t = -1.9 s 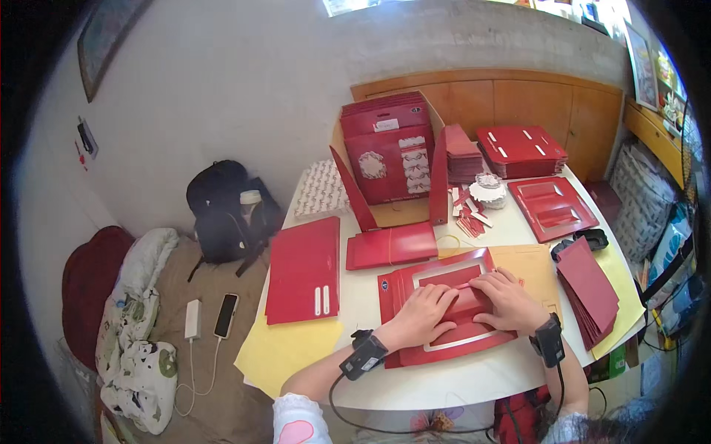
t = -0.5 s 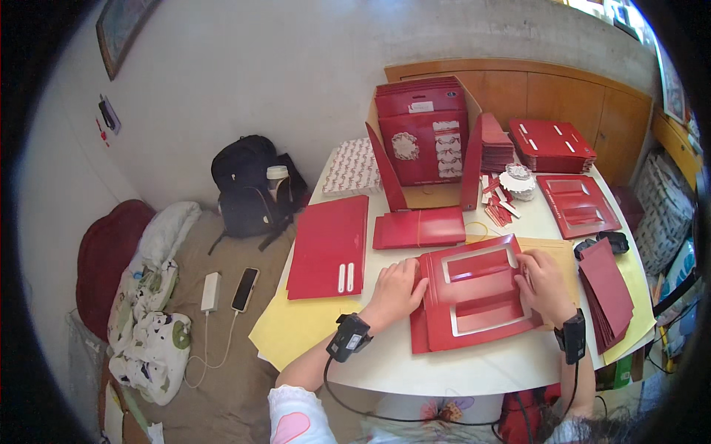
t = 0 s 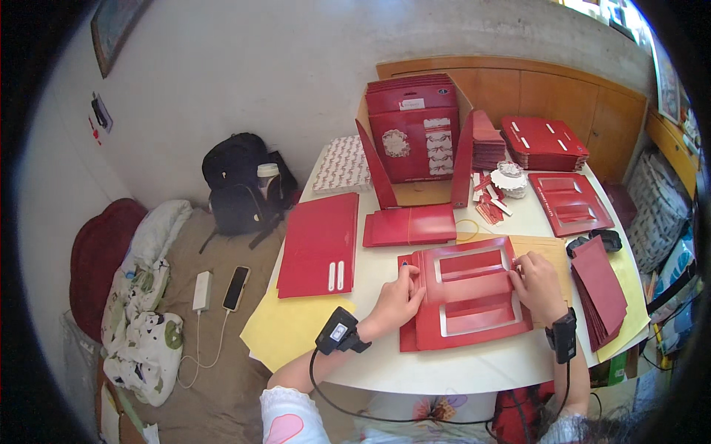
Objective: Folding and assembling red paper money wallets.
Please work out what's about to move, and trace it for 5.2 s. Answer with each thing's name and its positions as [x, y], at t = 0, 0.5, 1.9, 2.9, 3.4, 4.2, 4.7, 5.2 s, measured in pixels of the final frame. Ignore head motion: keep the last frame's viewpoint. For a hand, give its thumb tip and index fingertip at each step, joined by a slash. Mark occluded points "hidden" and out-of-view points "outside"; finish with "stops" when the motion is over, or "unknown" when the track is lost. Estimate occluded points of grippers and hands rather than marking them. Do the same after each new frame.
red money wallet display card with two windows: [468, 293] [464, 292] [458, 328] [465, 326] [463, 327] [465, 328] [461, 334] [459, 336]
left hand: [424, 291]/[416, 273] [420, 284]/[414, 274] [432, 268]/[441, 249] [454, 305]/[462, 275] [445, 303]/[458, 279] [450, 299]/[455, 273] [453, 287]/[449, 283] [450, 290]/[447, 285]
right hand: [513, 274]/[521, 268] [518, 269]/[523, 260] [512, 275]/[519, 259] [487, 297]/[485, 274] [490, 297]/[488, 273] [489, 299]/[489, 273] [483, 288]/[486, 285] [482, 293]/[486, 287]

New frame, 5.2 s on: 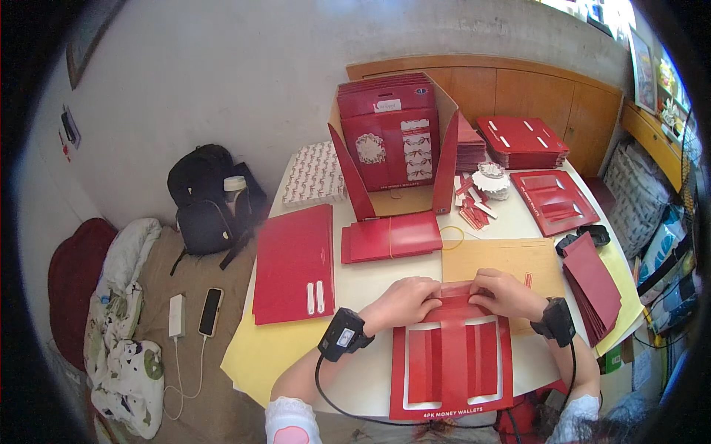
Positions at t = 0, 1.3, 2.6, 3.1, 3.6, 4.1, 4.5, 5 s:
left hand: [438, 302]/[434, 297] [433, 307]/[431, 300] [413, 309]/[411, 305] [397, 309]/[392, 303] [398, 309]/[391, 303] [410, 308]/[404, 303] [433, 302]/[437, 297] [452, 313]/[449, 293]
right hand: [473, 302]/[476, 295] [476, 305]/[480, 296] [491, 304]/[495, 297] [503, 299]/[505, 292] [502, 301]/[509, 294] [499, 302]/[502, 294] [481, 303]/[477, 294] [476, 307]/[473, 293]

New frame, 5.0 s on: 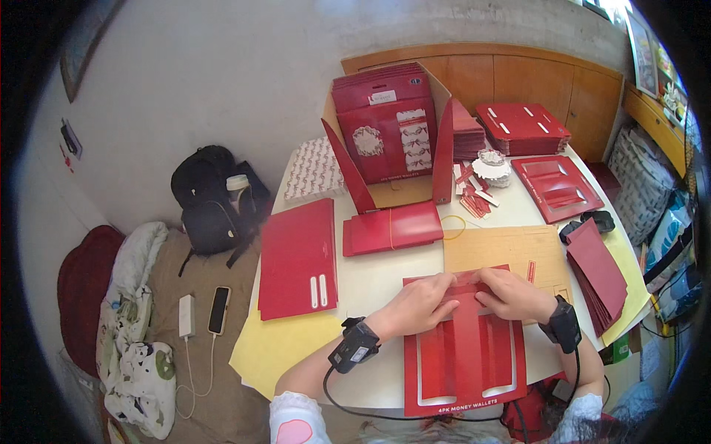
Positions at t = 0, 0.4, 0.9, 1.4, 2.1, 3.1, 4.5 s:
left hand: [454, 303]/[451, 283] [455, 310]/[454, 287] [457, 315]/[457, 285] [452, 319]/[460, 287] [450, 321]/[458, 291] [447, 320]/[454, 291] [443, 317]/[448, 291]
right hand: [479, 297]/[476, 283] [478, 304]/[479, 287] [473, 311]/[469, 288] [473, 300]/[469, 285] [472, 308]/[472, 292] [490, 307]/[484, 284] [495, 303]/[490, 292]

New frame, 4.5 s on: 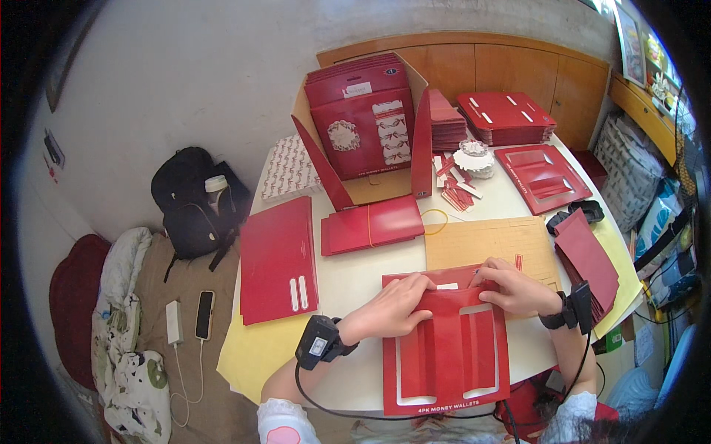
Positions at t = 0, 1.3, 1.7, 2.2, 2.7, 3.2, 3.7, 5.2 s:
left hand: [428, 315]/[432, 287] [419, 314]/[425, 285] [418, 316]/[424, 287] [418, 317]/[427, 287] [415, 314]/[422, 289] [414, 313]/[421, 292] [405, 311]/[406, 283] [407, 305]/[399, 284]
right hand: [481, 298]/[475, 288] [486, 301]/[487, 283] [485, 303]/[486, 286] [481, 311]/[480, 287] [476, 308]/[470, 288] [478, 303]/[470, 287] [484, 300]/[475, 281] [490, 292]/[478, 273]

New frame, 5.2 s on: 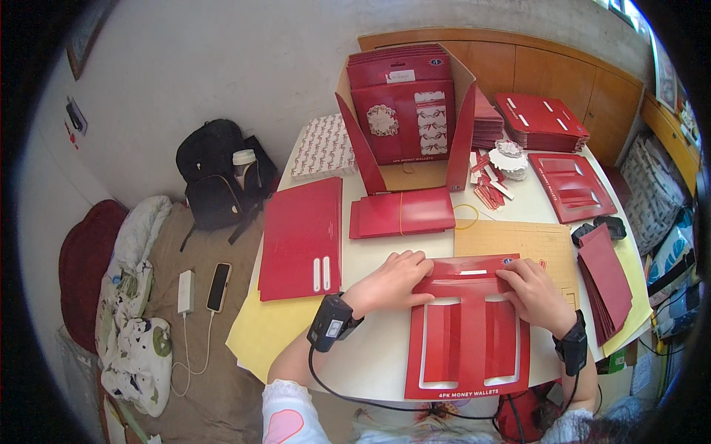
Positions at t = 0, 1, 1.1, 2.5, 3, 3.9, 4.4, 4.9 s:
red money wallet display card with two windows: [471, 325] [471, 327] [472, 327] [470, 332] stops
left hand: [428, 297]/[423, 275] [430, 299]/[425, 281] [431, 299]/[425, 281] [448, 292]/[448, 284] [448, 293]/[448, 291] [460, 301]/[459, 295] [458, 298]/[456, 288] [452, 297]/[451, 288]
right hand: [510, 294]/[502, 273] [511, 296]/[503, 273] [510, 296]/[503, 273] [499, 290]/[501, 280] [498, 292]/[503, 289] [490, 307]/[495, 296] [505, 294]/[511, 285] [510, 295]/[511, 290]

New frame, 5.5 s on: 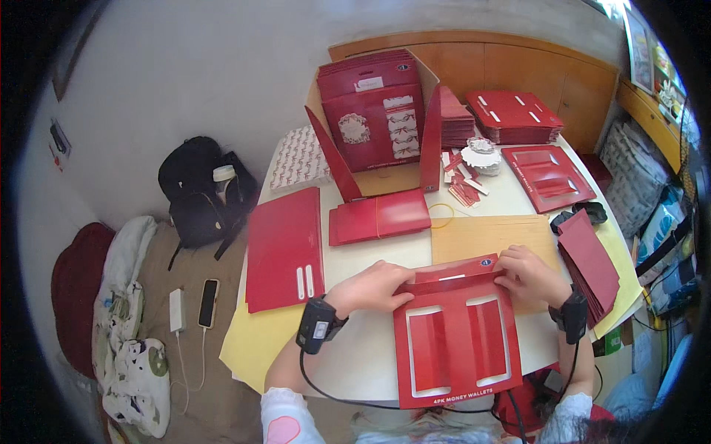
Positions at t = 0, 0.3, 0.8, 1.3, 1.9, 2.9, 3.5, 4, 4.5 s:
red money wallet display card with two windows: [457, 329] [457, 328] [456, 314] [459, 314] [459, 313] [461, 320] [458, 320] [456, 320] [450, 321]
left hand: [409, 296]/[407, 286] [400, 294]/[398, 286] [405, 277]/[403, 270] [399, 275]/[400, 268] [399, 278]/[398, 273] [432, 285]/[433, 280] [414, 285]/[409, 279] [413, 285]/[416, 281] [397, 285]/[395, 280]
right hand: [499, 282]/[500, 273] [502, 280]/[500, 270] [504, 270]/[504, 261] [506, 268]/[507, 260] [505, 266]/[507, 260] [472, 281]/[477, 275] [491, 276]/[493, 265] [493, 278]/[496, 273] [505, 275]/[506, 266]

